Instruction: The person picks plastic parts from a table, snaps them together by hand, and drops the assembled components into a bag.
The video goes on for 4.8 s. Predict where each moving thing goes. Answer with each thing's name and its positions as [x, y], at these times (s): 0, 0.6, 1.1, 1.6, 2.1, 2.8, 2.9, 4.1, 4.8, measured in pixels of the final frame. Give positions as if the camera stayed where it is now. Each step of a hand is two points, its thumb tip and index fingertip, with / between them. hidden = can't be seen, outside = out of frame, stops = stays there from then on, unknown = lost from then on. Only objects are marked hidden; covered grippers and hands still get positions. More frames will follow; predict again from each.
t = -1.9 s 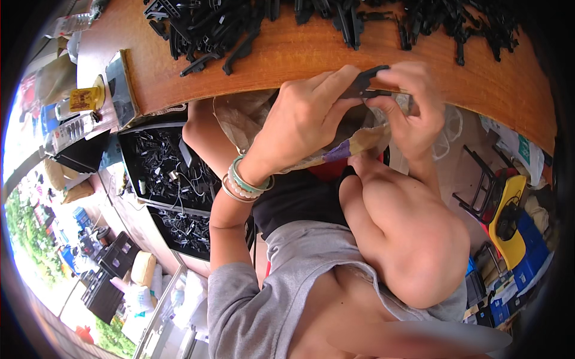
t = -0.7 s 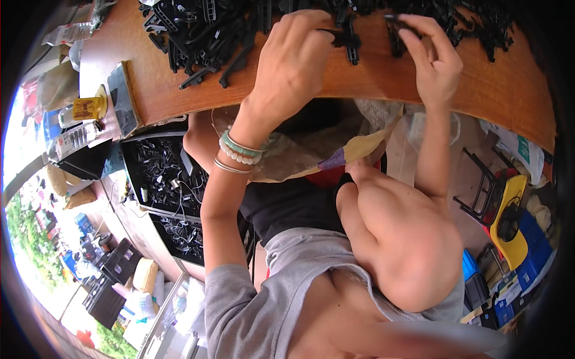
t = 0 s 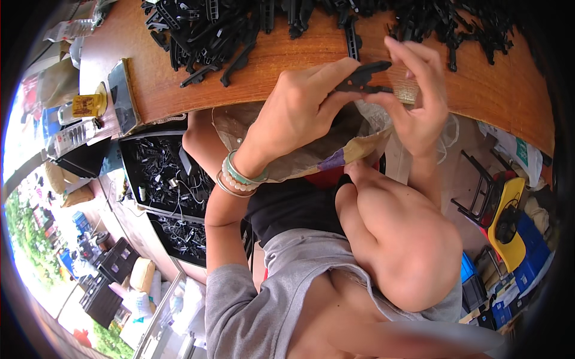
black plastic housing: [352, 39] [352, 39] [368, 56] [353, 67] [361, 86] [344, 98] [344, 98] [362, 107] [372, 93]
black plastic lever: hidden hidden [390, 46] [366, 88] [375, 99] [364, 101] [364, 101] [370, 107] [382, 91]
left hand: [352, 94]/[356, 61] [340, 107]/[338, 92] [346, 53]/[359, 43] [350, 62]/[352, 59] [353, 103]/[356, 75] [344, 111]/[346, 85] [343, 111]/[345, 85] [366, 125]/[358, 93] [360, 118]/[362, 84]
right hand: [375, 83]/[386, 58] [389, 75]/[388, 58] [388, 51]/[396, 48] [378, 91]/[378, 66] [371, 90]/[379, 71] [352, 102]/[358, 82] [352, 103]/[357, 82] [376, 91]/[365, 86] [371, 101]/[357, 72]

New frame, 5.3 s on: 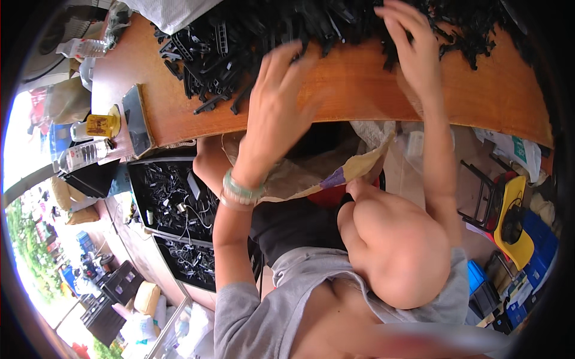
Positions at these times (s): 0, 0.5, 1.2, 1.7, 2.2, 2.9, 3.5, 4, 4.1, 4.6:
bunch of black plastic parts: [319, 16] [337, 31] [310, 62] stops
black plastic housing: hidden hidden [276, 5] [334, 113] [346, 111] [352, 129] [342, 134] hidden hidden hidden
black plastic lever: hidden hidden [430, 37] [350, 121] [360, 119] [364, 133] [354, 136] hidden hidden hidden
black plastic lever: hidden hidden hidden hidden hidden hidden hidden [370, 67] [373, 68] [351, 90]
left hand: [329, 90]/[314, 58] [341, 59]/[322, 24] outside [328, 108]/[333, 96] [347, 136]/[340, 96] [341, 146]/[346, 117] [340, 139]/[338, 117] [302, 48]/[302, 43] [301, 55]/[305, 45] [302, 56]/[301, 47]
right hand: [386, 17]/[381, 5] [336, 7]/outside [419, 33]/[426, 25] [355, 122]/[348, 112] [363, 122]/[363, 113] [354, 134]/[355, 114] [351, 134]/[354, 116] [354, 62]/[363, 58] [356, 63]/[364, 59] [355, 96]/[349, 84]

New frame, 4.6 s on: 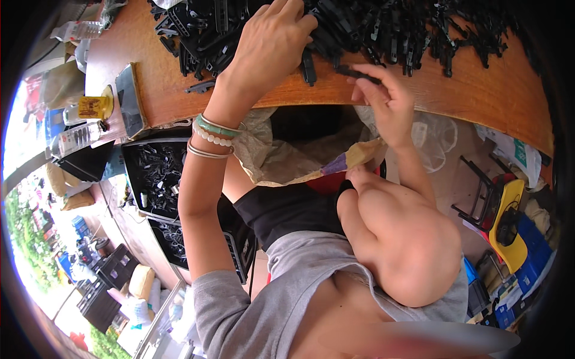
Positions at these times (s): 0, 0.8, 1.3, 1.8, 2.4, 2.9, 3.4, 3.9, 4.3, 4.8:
black plastic housing: hidden [326, 76] [344, 98] [347, 110] [327, 118] hidden hidden hidden hidden hidden
black plastic lever: [358, 74] [338, 101] [351, 112] [361, 116] [346, 119] hidden hidden hidden hidden hidden
black plastic housing: hidden hidden [309, 59] [309, 59] [309, 59] [313, 49] [313, 67] [372, 72] [372, 71] [360, 86]
black plastic lever: hidden hidden hidden hidden hidden hidden [412, 41] [405, 47] [375, 85] [379, 94]
left hand: [306, 35]/[306, 25] [299, 72]/[307, 62] [335, 106]/[334, 93] [336, 125]/[339, 98] [336, 118]/[332, 97] [319, 60]/[300, 58] [325, 68]/[305, 57] [379, 84]/[372, 51] [357, 69]/[360, 65] [363, 104]/[361, 77]
right hand: [361, 81]/[356, 68] [347, 98]/[350, 87] [354, 108]/[357, 98] [353, 115]/[353, 91] [351, 113]/[349, 97] [380, 45]/[393, 38] [408, 49]/[411, 39] [408, 51]/[407, 42] [386, 92]/[386, 80] [377, 93]/[384, 74]

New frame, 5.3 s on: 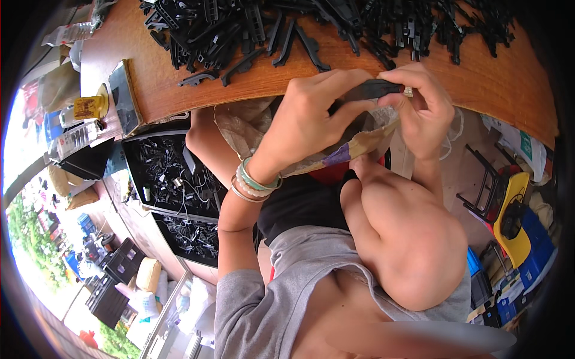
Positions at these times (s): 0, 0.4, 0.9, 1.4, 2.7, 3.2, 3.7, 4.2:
black plastic housing: [311, 48] [311, 47] [343, 70] [351, 77] hidden hidden hidden hidden
black plastic lever: hidden [389, 48] [362, 90] [363, 90] hidden hidden hidden hidden
black plastic housing: [285, 43] [285, 43] [285, 43] [285, 43] [294, 38] [355, 68] [362, 89] hidden
black plastic lever: hidden hidden [376, 49] [376, 49] [388, 48] [358, 85] [379, 97] hidden
left hand: [365, 104]/[366, 79] [320, 51]/[301, 51] [337, 63]/[336, 66] [351, 90]/[352, 78] [291, 43]/[283, 36] [348, 72]/[352, 59] [351, 107]/[357, 76] [340, 115]/[342, 94]
right hand: [376, 96]/[382, 76] [375, 46]/[386, 37] [383, 86]/[383, 63] [376, 91]/[372, 79] [378, 54]/[384, 32] [376, 89]/[370, 76] [373, 90]/[374, 66] [384, 79]/[384, 63]

